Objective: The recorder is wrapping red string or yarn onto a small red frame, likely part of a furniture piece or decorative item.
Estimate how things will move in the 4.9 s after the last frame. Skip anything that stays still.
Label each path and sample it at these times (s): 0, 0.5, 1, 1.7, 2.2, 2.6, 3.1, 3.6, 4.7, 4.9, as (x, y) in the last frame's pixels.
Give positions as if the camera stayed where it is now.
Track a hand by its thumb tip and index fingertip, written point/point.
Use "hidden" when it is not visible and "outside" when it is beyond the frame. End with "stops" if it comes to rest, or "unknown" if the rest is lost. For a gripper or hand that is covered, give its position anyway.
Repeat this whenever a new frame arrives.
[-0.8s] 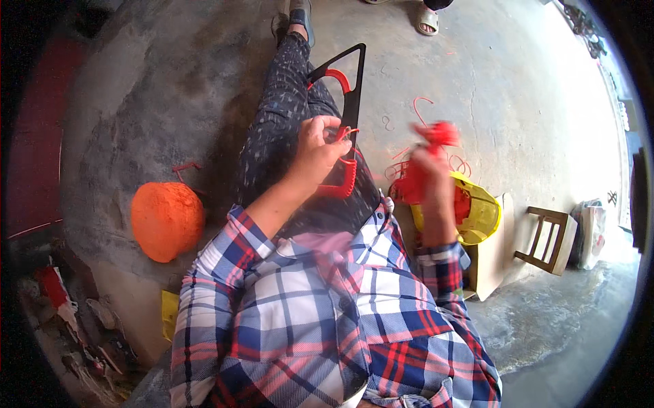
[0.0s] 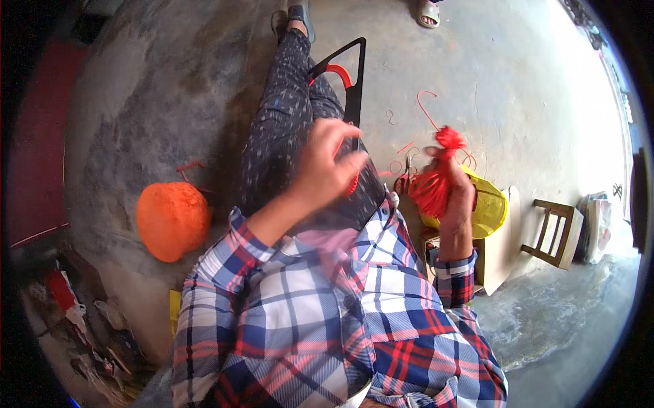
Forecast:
bundle of red string: (437, 171) (334, 149) (455, 178) (392, 177) (432, 188) (349, 161) (460, 136) (377, 149) (424, 159) (401, 170)
left hand: (361, 154)/(352, 129) (306, 138)/(326, 130) (344, 148)/(352, 134) (350, 155)/(357, 139) (357, 148)/(351, 118) (333, 141)/(334, 153) (356, 117)/(362, 131) (347, 139)/(351, 126) (430, 272)/(445, 247) (383, 178)/(380, 151)
right hand: (456, 157)/(430, 152) (391, 137)/(380, 132) (488, 177)/(486, 175) (375, 163)/(385, 156) (444, 178)/(442, 155) (358, 167)/(354, 150) (461, 143)/(452, 126) (384, 149)/(377, 136) (447, 155)/(415, 145) (428, 166)/(391, 158)

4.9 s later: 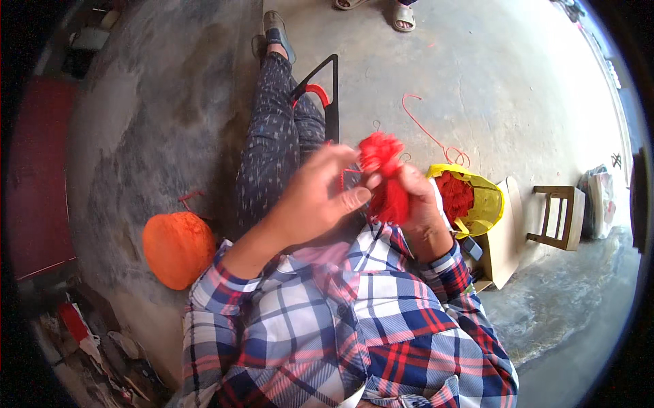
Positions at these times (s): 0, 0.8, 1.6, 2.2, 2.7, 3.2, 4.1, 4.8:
bundle of red string: (384, 177) (348, 163) (380, 186) (404, 181) (342, 160) (520, 178) (369, 187) (379, 143)
left hand: (365, 188)/(361, 162) (332, 162)/(332, 154) (339, 165)/(343, 148) (331, 144)/(331, 137) (328, 139)/(329, 147) (335, 148)/(336, 140) (370, 182)/(375, 159) (321, 150)/(315, 136)
right hand: (410, 170)/(373, 167) (352, 170)/(352, 157) (364, 179)/(374, 169) (402, 189)/(392, 170) (342, 172)/(341, 141) (533, 170)/(515, 161) (380, 196)/(357, 201) (392, 142)/(393, 137)

